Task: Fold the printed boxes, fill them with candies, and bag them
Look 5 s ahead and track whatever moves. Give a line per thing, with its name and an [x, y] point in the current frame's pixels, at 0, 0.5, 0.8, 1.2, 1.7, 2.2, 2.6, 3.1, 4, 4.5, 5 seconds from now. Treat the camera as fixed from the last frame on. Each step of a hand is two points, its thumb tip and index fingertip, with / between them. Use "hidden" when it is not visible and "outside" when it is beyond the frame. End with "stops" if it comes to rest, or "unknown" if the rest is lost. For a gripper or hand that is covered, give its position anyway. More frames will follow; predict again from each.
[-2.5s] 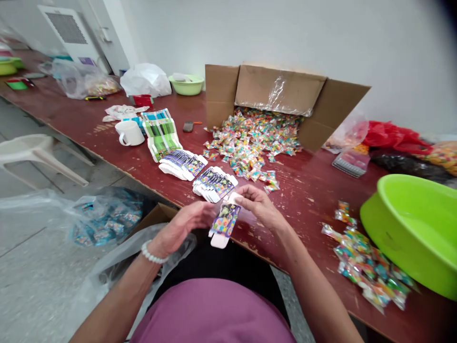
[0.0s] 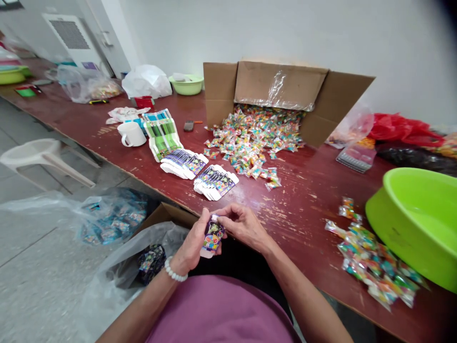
purple printed candy box: [213, 236] [212, 238] [220, 232] [191, 261] [208, 232] [221, 238] [221, 239] [215, 242] [214, 242] [205, 235] hidden
clear-wrapped colorful candy: hidden hidden hidden [272, 180] [268, 184] [236, 219] hidden hidden hidden hidden hidden
left hand: [209, 209]/[226, 215] [211, 209]/[225, 220] [222, 221]/[224, 214] [191, 263]/[196, 248] [210, 241]/[216, 232] [226, 248]/[232, 235] [225, 226]/[234, 230] [219, 218]/[229, 227] [212, 213]/[230, 217] [203, 210]/[213, 210] [149, 241]/[143, 237]
right hand: [217, 218]/[216, 218] [216, 225]/[212, 223] [251, 191]/[250, 188] [270, 180]/[276, 179] [270, 183]/[270, 184] [244, 212]/[237, 213] [237, 211]/[234, 207] [223, 223]/[224, 225] [219, 225]/[218, 230] [201, 254]/[203, 218] [223, 186]/[232, 170]

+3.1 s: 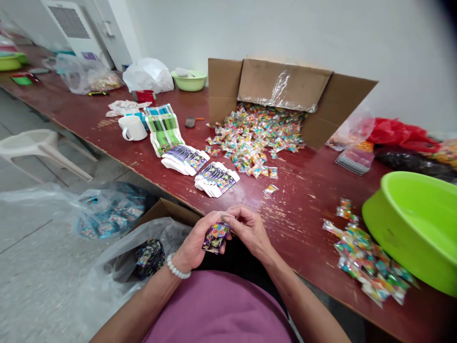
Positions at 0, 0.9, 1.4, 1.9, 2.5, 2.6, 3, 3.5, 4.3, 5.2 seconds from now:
purple printed candy box: [216, 237] [214, 238] [205, 231] hidden hidden hidden hidden hidden hidden hidden
purple printed candy box: hidden hidden hidden [221, 180] [229, 188] [230, 194] [221, 224] [220, 222] [206, 214] [223, 219]
left hand: [220, 214]/[230, 224] [214, 209]/[231, 214] [204, 206]/[213, 206] [148, 235]/[142, 232] [189, 201]/[189, 193] [198, 193]/[201, 189] [230, 229]/[238, 227] [229, 223]/[236, 227] [218, 215]/[221, 212] [224, 217]/[215, 199]
right hand: [224, 219]/[225, 221] [220, 221]/[219, 226] [201, 249]/[204, 214] [223, 183]/[233, 168] [244, 181]/[243, 182] [244, 184]/[244, 185] [230, 199]/[225, 193] [225, 214]/[228, 196] [248, 199]/[251, 196] [229, 207]/[231, 197]

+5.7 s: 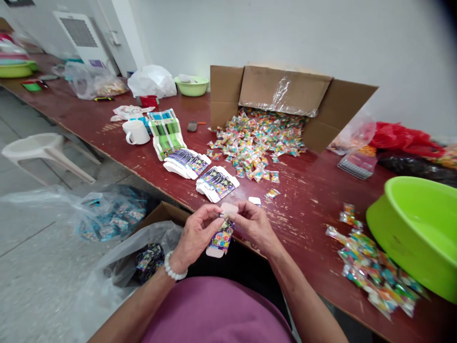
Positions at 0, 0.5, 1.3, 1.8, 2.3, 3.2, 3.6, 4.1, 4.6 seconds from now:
purple printed candy box: [221, 234] [218, 236] [217, 236] [209, 242] [208, 241] [207, 239] [210, 243] [210, 248] [206, 244]
clear-wrapped colorful candy: [272, 194] [272, 194] [272, 194] [271, 195] [247, 202] hidden hidden hidden hidden
left hand: [225, 221]/[220, 212] [217, 210]/[231, 225] [219, 211]/[231, 212] [214, 240]/[214, 218] unknown
right hand: [228, 215]/[230, 210] [226, 218]/[226, 220] [226, 224]/[224, 223] [269, 191]/[269, 187] [248, 201]/[250, 200] [220, 229]/[218, 219] [219, 229]/[218, 221] [215, 232]/[218, 228] [202, 260]/[207, 227]

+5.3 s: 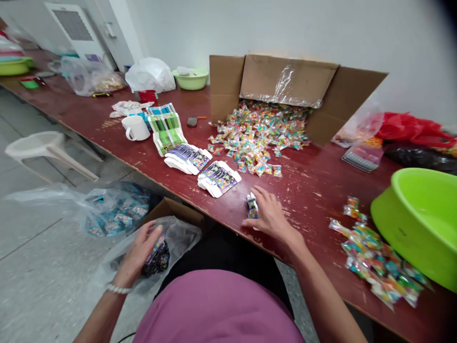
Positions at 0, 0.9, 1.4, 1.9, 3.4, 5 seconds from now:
purple printed candy box: [252, 208] [223, 244] [225, 247] [221, 231] [217, 242] [189, 246]
right hand: [240, 223]/[245, 192] [227, 235]/[232, 234] [233, 248]/[237, 244] [229, 224]/[232, 215] [221, 221]/[224, 222] [273, 171]/[274, 168]

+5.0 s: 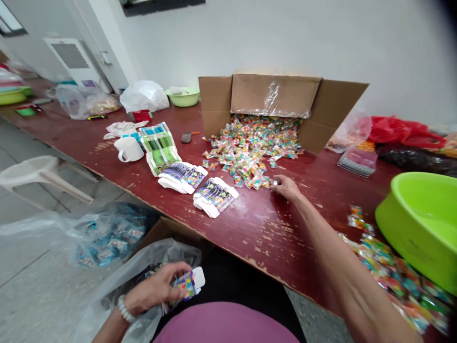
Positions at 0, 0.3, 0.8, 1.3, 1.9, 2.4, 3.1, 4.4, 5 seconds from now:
purple printed candy box: [186, 284] [185, 265] [214, 260] [206, 272] [207, 273] [203, 264] hidden hidden hidden
purple printed candy box: hidden hidden hidden hidden hidden hidden [218, 197] [230, 239] [233, 239]
clear-wrapped colorful candy: [273, 183] [268, 196] [217, 246] hidden hidden hidden hidden hidden hidden
left hand: [189, 295]/[192, 280] [194, 269]/[197, 251] [224, 266]/[223, 249] [211, 247]/[216, 248] [202, 237]/[221, 237] [202, 234]/[215, 228] [193, 235]/[191, 215] [226, 236]/[239, 236] [239, 244]/[241, 225]
right hand: [271, 186]/[272, 182] [267, 192]/[269, 194] [220, 246]/[222, 246] [214, 257]/[213, 248] [210, 253]/[212, 256] [206, 290]/[203, 242] [224, 203]/[234, 189] [234, 210]/[233, 208] [236, 231]/[231, 207]

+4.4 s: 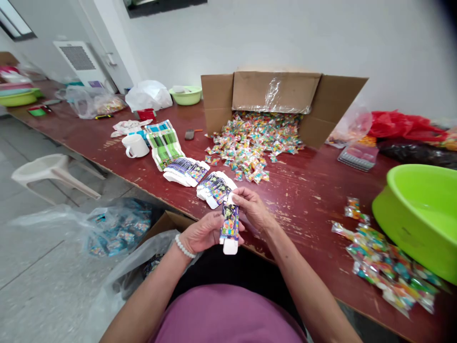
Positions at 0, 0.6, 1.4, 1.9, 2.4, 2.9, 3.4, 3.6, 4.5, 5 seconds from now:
purple printed candy box: [230, 223] [233, 224] [225, 224] [226, 227] [225, 229] [227, 221] [227, 231] [231, 224] [223, 242] [218, 239]
purple printed candy box: hidden hidden [250, 215] [265, 215] stops
left hand: [226, 217]/[238, 220] [238, 226]/[240, 211] [221, 219]/[231, 216] [223, 222]/[233, 221] [235, 232]/[236, 224] [240, 231]/[238, 221] [233, 227]/[235, 224] [231, 225]/[226, 212] [225, 225]/[220, 218] [213, 212]/[228, 214]
right hand: [234, 196]/[233, 196] [235, 214]/[231, 195] [257, 197]/[254, 191] [242, 207]/[246, 193] [228, 214]/[235, 190] [219, 226]/[222, 209] [232, 217]/[230, 208] [234, 216]/[239, 211] [232, 221]/[232, 222] [223, 221]/[225, 224]

